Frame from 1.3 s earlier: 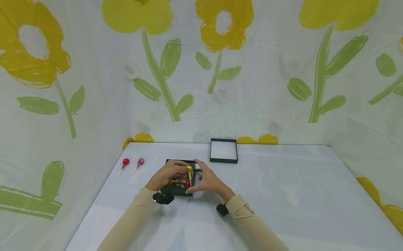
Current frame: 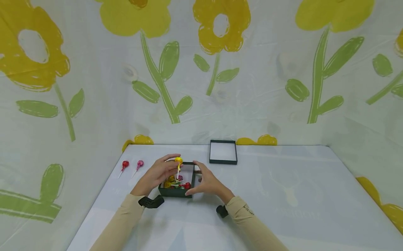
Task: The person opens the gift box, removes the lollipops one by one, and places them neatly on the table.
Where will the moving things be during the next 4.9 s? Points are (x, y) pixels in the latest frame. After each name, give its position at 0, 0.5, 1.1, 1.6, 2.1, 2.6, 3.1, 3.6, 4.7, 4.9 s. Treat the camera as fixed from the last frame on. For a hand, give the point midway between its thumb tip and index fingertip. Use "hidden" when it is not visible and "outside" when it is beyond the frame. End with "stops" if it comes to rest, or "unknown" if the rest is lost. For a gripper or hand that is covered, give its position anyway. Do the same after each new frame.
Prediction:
yellow lollipop: (179, 162) (166, 160) (154, 159) (148, 161) (147, 163) (150, 165) stops
left hand: (177, 159) (164, 157) (153, 157) (146, 160) (145, 163) (148, 165) (149, 166) (148, 159) (165, 162) (169, 165)

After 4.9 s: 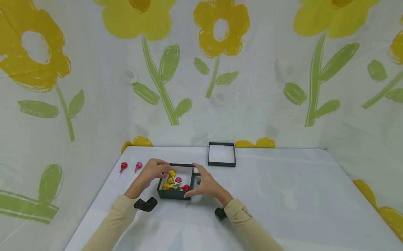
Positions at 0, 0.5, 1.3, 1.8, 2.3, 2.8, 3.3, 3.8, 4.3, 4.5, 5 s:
yellow lollipop: (172, 173) (178, 174) (188, 175) (188, 176) (183, 172) (179, 167) (170, 161) (160, 159) (157, 162) (158, 164) (160, 166)
left hand: (168, 167) (175, 172) (189, 177) (188, 177) (183, 171) (178, 165) (168, 160) (159, 157) (156, 160) (157, 162) (159, 166)

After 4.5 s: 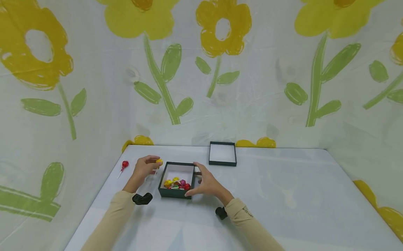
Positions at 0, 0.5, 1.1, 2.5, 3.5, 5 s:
yellow lollipop: (176, 180) (176, 180) (176, 180) (176, 180) (176, 180) (185, 177)
left hand: (158, 160) (160, 165) (161, 166) (159, 160) (174, 167) (185, 177)

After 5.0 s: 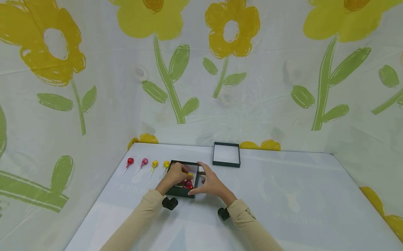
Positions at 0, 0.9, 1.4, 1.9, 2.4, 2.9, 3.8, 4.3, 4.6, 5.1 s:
yellow lollipop: (190, 176) (194, 175) (193, 173) (189, 168) (181, 164) (165, 164) (143, 168) (133, 171) (129, 173) (121, 177)
left hand: (189, 176) (192, 176) (194, 173) (190, 168) (181, 164) (165, 163) (143, 167) (133, 170) (128, 172) (121, 177)

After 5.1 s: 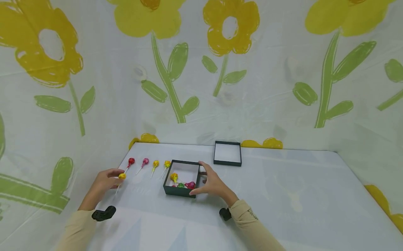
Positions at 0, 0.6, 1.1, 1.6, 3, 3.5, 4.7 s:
left hand: (122, 177) (119, 180) (120, 180) (119, 180) (126, 170) (137, 165) (168, 170)

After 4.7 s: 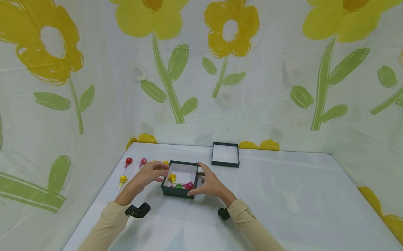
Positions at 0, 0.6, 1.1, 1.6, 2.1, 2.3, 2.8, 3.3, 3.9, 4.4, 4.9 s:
yellow lollipop: (172, 178) (172, 178) (175, 175) (179, 172) (183, 171) (187, 173) (192, 175) (193, 172) (183, 162) (167, 161) (149, 163)
left hand: (167, 170) (173, 171) (180, 174) (180, 173) (184, 171) (185, 172) (192, 176) (193, 171) (180, 159) (164, 157) (147, 160)

